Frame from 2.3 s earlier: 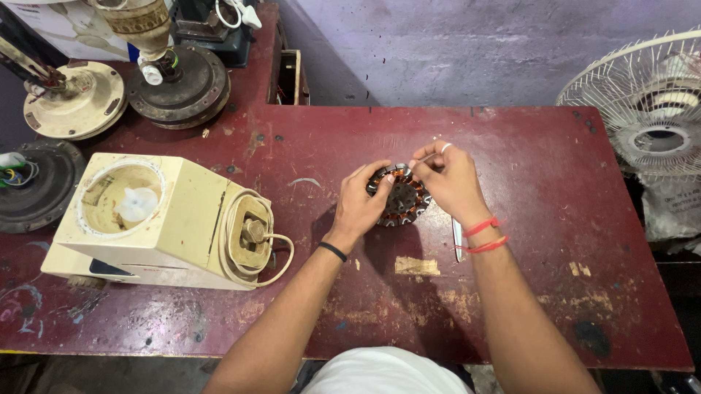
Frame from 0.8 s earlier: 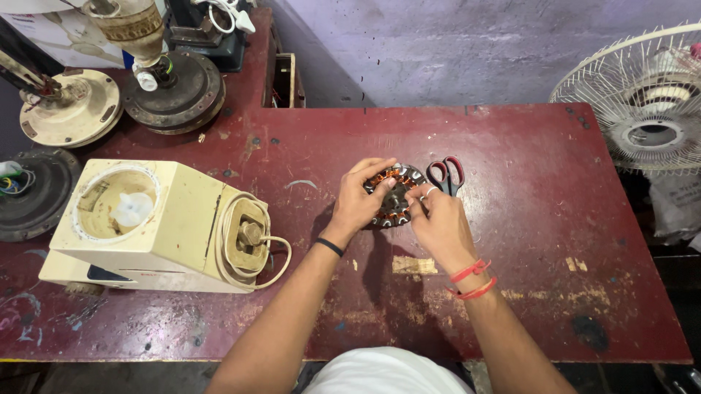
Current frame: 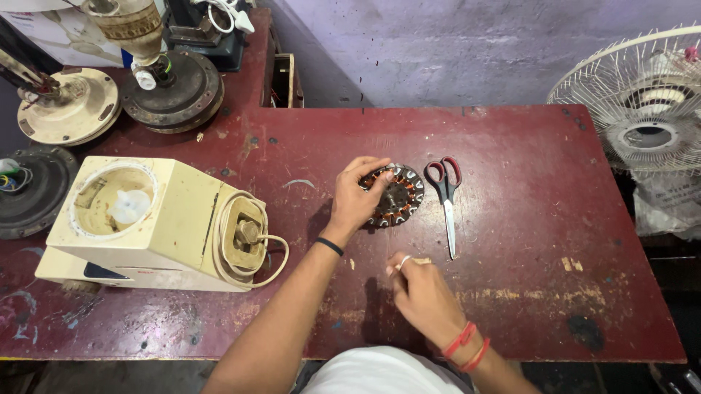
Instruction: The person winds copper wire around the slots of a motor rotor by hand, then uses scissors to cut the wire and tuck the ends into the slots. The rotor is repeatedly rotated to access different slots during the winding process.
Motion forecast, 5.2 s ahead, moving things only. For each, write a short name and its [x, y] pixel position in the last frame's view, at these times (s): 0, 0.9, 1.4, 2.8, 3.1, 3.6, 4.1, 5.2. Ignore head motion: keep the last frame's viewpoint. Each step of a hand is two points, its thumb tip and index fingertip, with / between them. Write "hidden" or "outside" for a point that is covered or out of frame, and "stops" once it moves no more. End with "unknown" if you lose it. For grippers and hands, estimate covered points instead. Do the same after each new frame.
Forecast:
thin copper wire strand: [393, 224] [422, 200] [396, 180] [387, 160] [391, 167] [396, 168] [392, 162] [404, 186]
right hand: [395, 274]/[391, 266] [440, 218]/[456, 209] [400, 184]/[408, 183] [389, 157]/[392, 155] [397, 168]/[400, 161] [401, 168]/[398, 162] [395, 158]/[394, 152] [414, 189]/[412, 190]

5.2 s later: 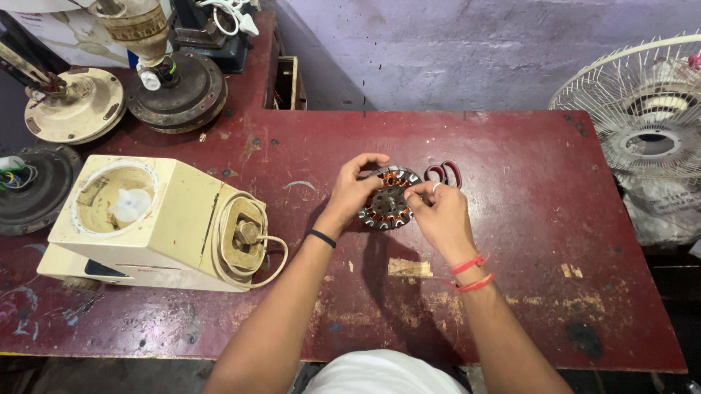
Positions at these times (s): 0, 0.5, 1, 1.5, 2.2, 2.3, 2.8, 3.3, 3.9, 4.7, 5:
round motor rotor with copper coils: [389, 198] [390, 199] [392, 198] [394, 198] [389, 199] [390, 199] [391, 197] [388, 195] [390, 186] [383, 179] [381, 187]
thin copper wire strand: [402, 190] [402, 199] [401, 208] [397, 232] [391, 194] [392, 194] [392, 191] [390, 189] [393, 191] [385, 185] [386, 178]
left hand: [379, 183]/[386, 163] [392, 181]/[394, 162] [389, 181]/[393, 164] [392, 178]/[396, 164] [388, 175]/[395, 164] [387, 176]/[394, 165] [387, 177]/[389, 162] [385, 170]/[389, 160] [389, 170]/[389, 153] [379, 157]/[384, 141] [377, 167]/[389, 159]
right hand: [411, 194]/[410, 195] [411, 205]/[407, 202] [410, 235]/[405, 234] [406, 297]/[409, 291] [397, 178]/[402, 159] [396, 177]/[404, 159] [395, 179]/[409, 163] [392, 175]/[411, 164] [397, 167]/[415, 143] [398, 170]/[409, 169] [388, 182]/[395, 179]

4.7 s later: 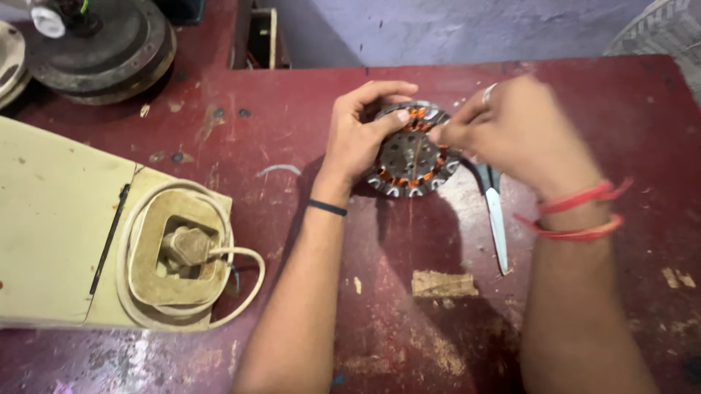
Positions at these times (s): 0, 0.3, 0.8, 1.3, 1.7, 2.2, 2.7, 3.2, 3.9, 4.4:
round motor rotor with copper coils: [412, 151] [410, 163] [415, 166] [416, 164] [417, 164] [419, 161] [414, 162] stops
thin copper wire strand: [417, 159] [418, 148] [434, 143] [425, 120] [424, 123] [430, 123] [433, 138] stops
left hand: [405, 116]/[413, 89] [401, 133]/[421, 118] [398, 144]/[426, 136] [418, 134]/[420, 104] [418, 135]/[412, 116] [414, 130]/[418, 109] [405, 126]/[405, 114] [401, 131]/[409, 121] [404, 130]/[413, 126] [402, 126]/[415, 128]
right hand: [440, 132]/[455, 131] [422, 154]/[430, 149] [445, 117]/[436, 121] [427, 108]/[425, 107] [426, 110]/[432, 104] [433, 119]/[429, 108] [442, 140]/[450, 136] [447, 138]/[451, 134] [454, 139]/[452, 137] [447, 146]/[447, 147]

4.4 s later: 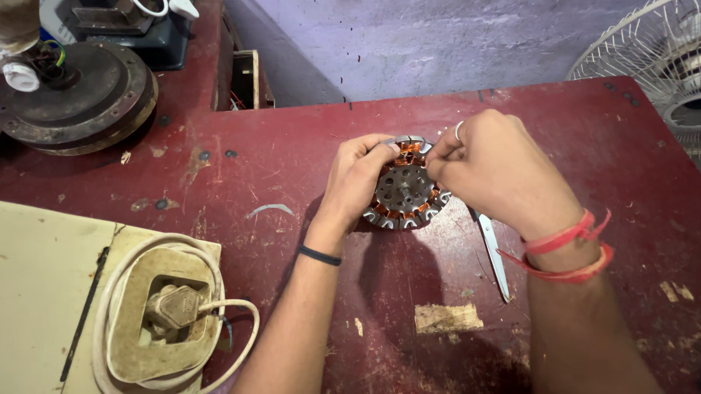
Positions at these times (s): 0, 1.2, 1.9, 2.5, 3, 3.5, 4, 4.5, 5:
thin copper wire strand: [423, 163] [406, 183] [384, 212] [421, 152] [416, 153] [420, 147] [418, 144] [406, 170] [404, 194]
left hand: [392, 147]/[405, 148] [409, 157]/[410, 136] [406, 157]/[407, 134] [406, 152]/[404, 128] [407, 153]/[402, 123] [406, 152]/[405, 134] [407, 154]/[404, 133] [388, 153]/[408, 138] [386, 161]/[408, 162]
right hand: [440, 167]/[440, 168] [413, 231]/[399, 220] [325, 364]/[347, 356] [431, 145]/[424, 111] [425, 147]/[426, 113] [434, 144]/[427, 119] [426, 145]/[428, 119] [416, 176]/[408, 163] [413, 213]/[406, 211]

